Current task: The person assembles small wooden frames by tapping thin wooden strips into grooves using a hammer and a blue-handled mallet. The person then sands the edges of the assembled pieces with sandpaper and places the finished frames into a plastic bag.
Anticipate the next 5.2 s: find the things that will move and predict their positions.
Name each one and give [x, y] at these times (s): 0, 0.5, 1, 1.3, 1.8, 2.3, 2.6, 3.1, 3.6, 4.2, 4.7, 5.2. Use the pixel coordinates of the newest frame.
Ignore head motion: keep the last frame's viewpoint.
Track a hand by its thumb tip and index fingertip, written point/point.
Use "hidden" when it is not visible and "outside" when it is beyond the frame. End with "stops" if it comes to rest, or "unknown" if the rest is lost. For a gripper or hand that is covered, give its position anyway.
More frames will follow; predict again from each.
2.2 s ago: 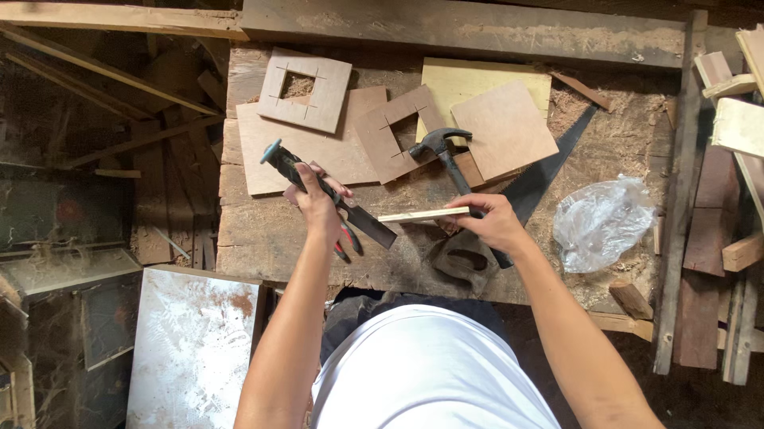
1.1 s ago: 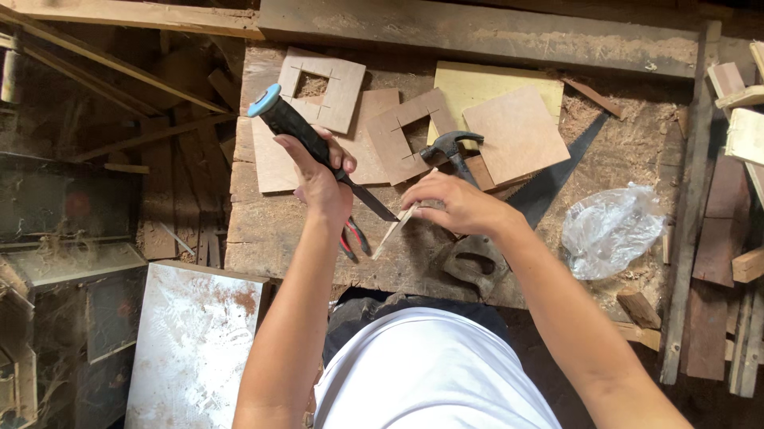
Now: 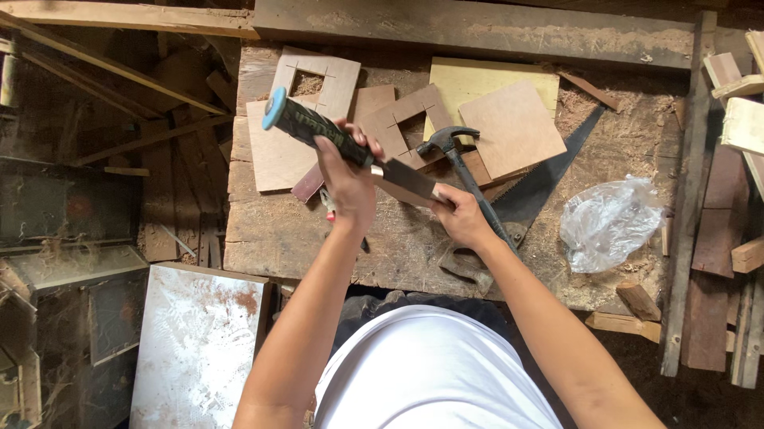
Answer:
chisel with black handle and blue cap: [353, 150] [351, 162] [342, 160] [343, 182] [351, 182] [352, 184] [355, 171] [333, 169] [363, 159] [383, 138] [412, 135] [431, 131]
small square plywood piece: [406, 193] [402, 196] [403, 211] [416, 221] [434, 217] [439, 212] [435, 211] [424, 202] [422, 222] [423, 226] [428, 224] [425, 220]
left hand: [320, 138]/[347, 124] [347, 170]/[345, 138] [328, 151]/[328, 136] [314, 166]/[333, 172] [342, 170]/[341, 170] [367, 174]/[370, 177] [378, 176]/[365, 166] [351, 152]/[332, 142] [395, 140]/[383, 146] [417, 129]/[413, 148] [419, 143]/[429, 141] [455, 150]/[443, 123]
right hand: [428, 204]/[420, 185] [426, 197]/[417, 185] [424, 197]/[420, 183] [429, 208]/[427, 196] [449, 206]/[452, 188] [450, 203]/[457, 179] [448, 195]/[461, 180] [424, 204]/[431, 185] [422, 218]/[429, 216] [424, 220]/[428, 214] [429, 217]/[433, 215] [427, 221]/[429, 231]

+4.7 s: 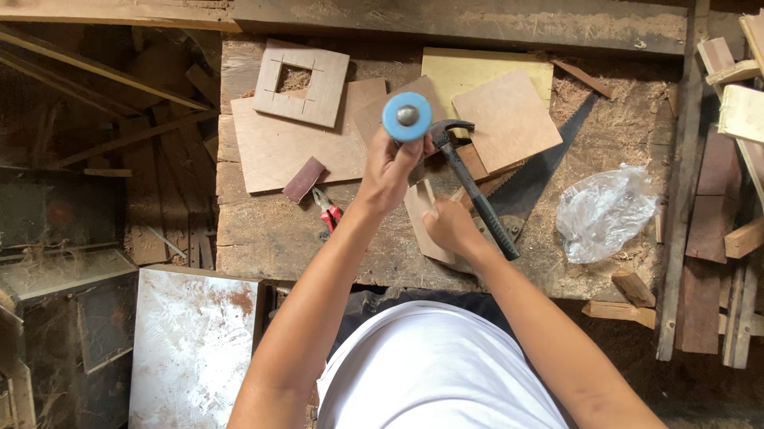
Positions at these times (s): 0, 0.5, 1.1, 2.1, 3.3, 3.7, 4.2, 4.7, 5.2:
chisel with black handle and blue cap: [409, 131] [429, 126] [445, 146] [379, 141] [342, 179] [357, 175] [352, 176] stops
small square plywood piece: [426, 220] [424, 216] [423, 217] [410, 217] [406, 194] [406, 191] [413, 191] [409, 188] [423, 185]
left hand: [417, 139]/[428, 137] [454, 147]/[441, 118] [457, 170]/[447, 151] [410, 146]/[394, 121] [368, 166]/[363, 176] [382, 165]/[376, 179] [375, 163]/[374, 176] [369, 163]/[367, 178] [372, 167]/[367, 180]
right hand: [427, 213]/[431, 210] [425, 217]/[427, 227] [429, 209]/[431, 208] [424, 218]/[406, 210] [408, 203]/[399, 195] [409, 204]/[399, 192] [408, 195]/[407, 179] [413, 186]/[411, 175] [454, 179]/[466, 148]

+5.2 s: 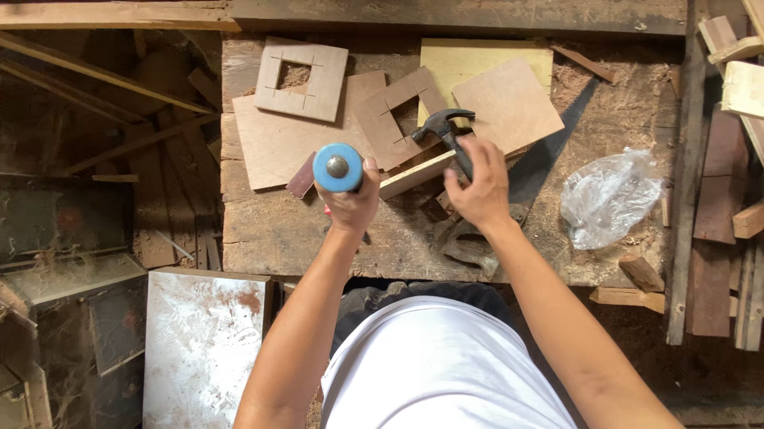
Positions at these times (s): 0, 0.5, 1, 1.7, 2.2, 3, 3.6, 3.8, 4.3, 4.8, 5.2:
chisel with black handle and blue cap: [344, 174] [347, 178] [352, 180] [319, 186] [309, 184] [343, 184] [350, 184] [349, 187] [352, 189] [363, 202] [358, 198]
small square plywood piece: [418, 175] [418, 175] [418, 175] [401, 191] [392, 187] [395, 189] [402, 200] stops
black claw hammer: [463, 160] [466, 166] [446, 148] [379, 145] [374, 142] [379, 139] [404, 121] [435, 93] [455, 189] [416, 171] [415, 180]
left hand: [368, 161]/[363, 174] [372, 163]/[367, 183] [376, 168]/[367, 178] [335, 166]/[327, 169] [329, 166]/[325, 171] [369, 169]/[366, 184] [373, 172]/[369, 184] [373, 173]/[367, 189] [374, 181]/[373, 179] [381, 191]/[375, 203] [376, 186]/[370, 201]
right hand: [451, 171]/[463, 139] [471, 199]/[485, 199] [442, 199]/[470, 176] [403, 188]/[418, 175] [400, 182]/[415, 171] [402, 179]/[414, 164] [431, 172]/[441, 164] [477, 158]/[490, 149] [511, 215]/[515, 199] [437, 205]/[454, 191] [435, 210]/[446, 205]

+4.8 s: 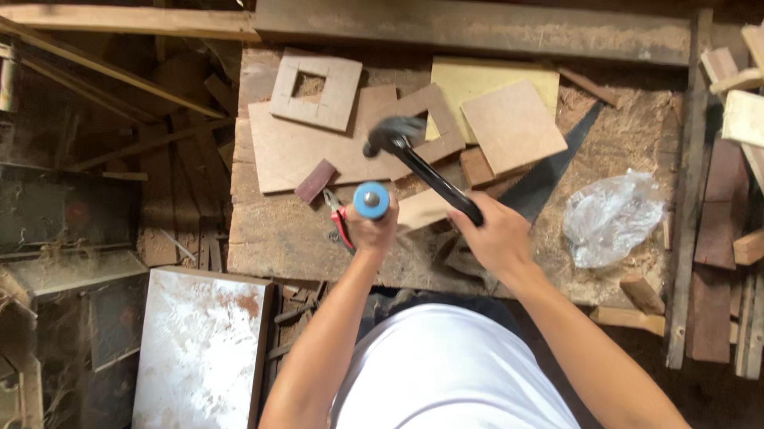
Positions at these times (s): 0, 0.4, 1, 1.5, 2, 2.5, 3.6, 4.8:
chisel with black handle and blue cap: [372, 205] [369, 201] [361, 202] [319, 187] [315, 170] [318, 167] [364, 165] [367, 166]
small square plywood piece: [427, 207] [427, 207] [421, 237] [414, 212] [411, 195] [413, 196] [415, 194] [430, 197]
black claw hammer: [430, 176] [425, 186] [430, 155] [430, 155] [430, 155] [430, 155] [430, 155] [442, 167]
left hand: [391, 195]/[384, 207] [388, 190]/[380, 205] [379, 192]/[374, 204] [333, 166]/[331, 174] [336, 152]/[330, 158] [337, 153]/[331, 156] [389, 160]/[380, 168] [393, 161]/[385, 168]
right hand: [449, 211]/[465, 198] [443, 217]/[454, 213] [436, 260]/[431, 224] [432, 216]/[421, 208] [428, 195]/[420, 183] [428, 193]/[420, 181] [429, 196]/[420, 185] [476, 212]/[490, 205]

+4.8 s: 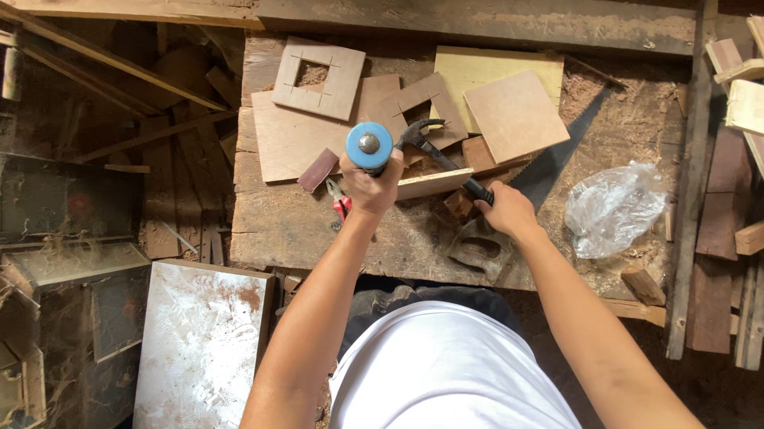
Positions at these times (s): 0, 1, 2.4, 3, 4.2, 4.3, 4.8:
chisel with black handle and blue cap: [372, 156] [370, 164] [341, 196] [337, 188] [305, 182] [299, 182] [299, 161]
small square plywood piece: [433, 184] [433, 184] [433, 184] [433, 184] [394, 182] [401, 184] [408, 190]
black claw hammer: [445, 162] [474, 113] [453, 134] [456, 138] [468, 138] stops
left hand: [398, 152]/[389, 159] [393, 159]/[386, 170] [359, 185]/[354, 191] [356, 178]/[351, 182] [323, 170]/[316, 172] [316, 168]/[310, 170] [321, 151]/[313, 153]
right hand: [478, 206]/[493, 200] [508, 179]/[525, 170] [475, 173]/[481, 168] [458, 181]/[465, 167] [423, 174]/[422, 160] [437, 177]/[433, 166] [449, 185]/[435, 172]

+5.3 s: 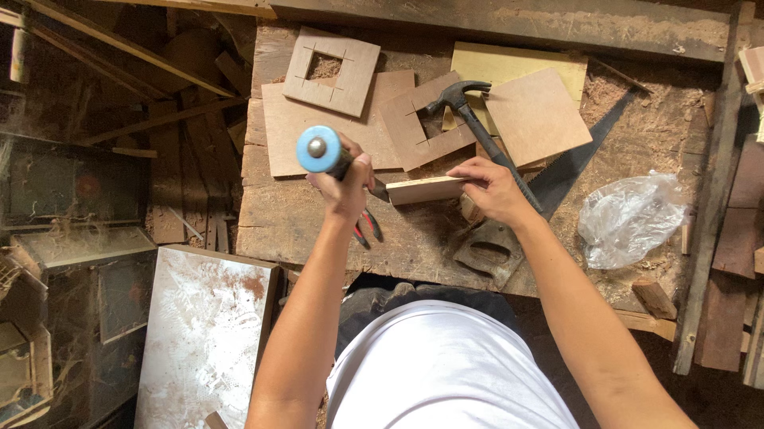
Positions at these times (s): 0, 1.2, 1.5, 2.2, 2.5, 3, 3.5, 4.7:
chisel with black handle and blue cap: [338, 163] [372, 171] [374, 172] [373, 173] [373, 176] [372, 182] [351, 183] [328, 187]
small square plywood piece: [426, 189] [443, 190] [443, 190] [443, 190] [443, 190] [443, 190] [443, 190] [419, 155]
black claw hammer: [487, 143] [487, 143] [485, 137] [528, 128] [504, 162] [435, 153] [435, 132] [449, 117]
left hand: [363, 155]/[357, 156] [396, 167]/[389, 181] [399, 169]/[388, 182] [404, 170]/[392, 188] [403, 173]/[393, 171] [397, 177]/[391, 180] [371, 171]/[365, 177] [337, 173]/[333, 177]
right hand: [466, 187]/[450, 175] [477, 165]/[478, 151] [499, 177]/[522, 171] [582, 187]/[584, 176] [563, 191]/[588, 173] [466, 191]/[486, 188] [461, 164]/[480, 170] [429, 200]/[429, 170]

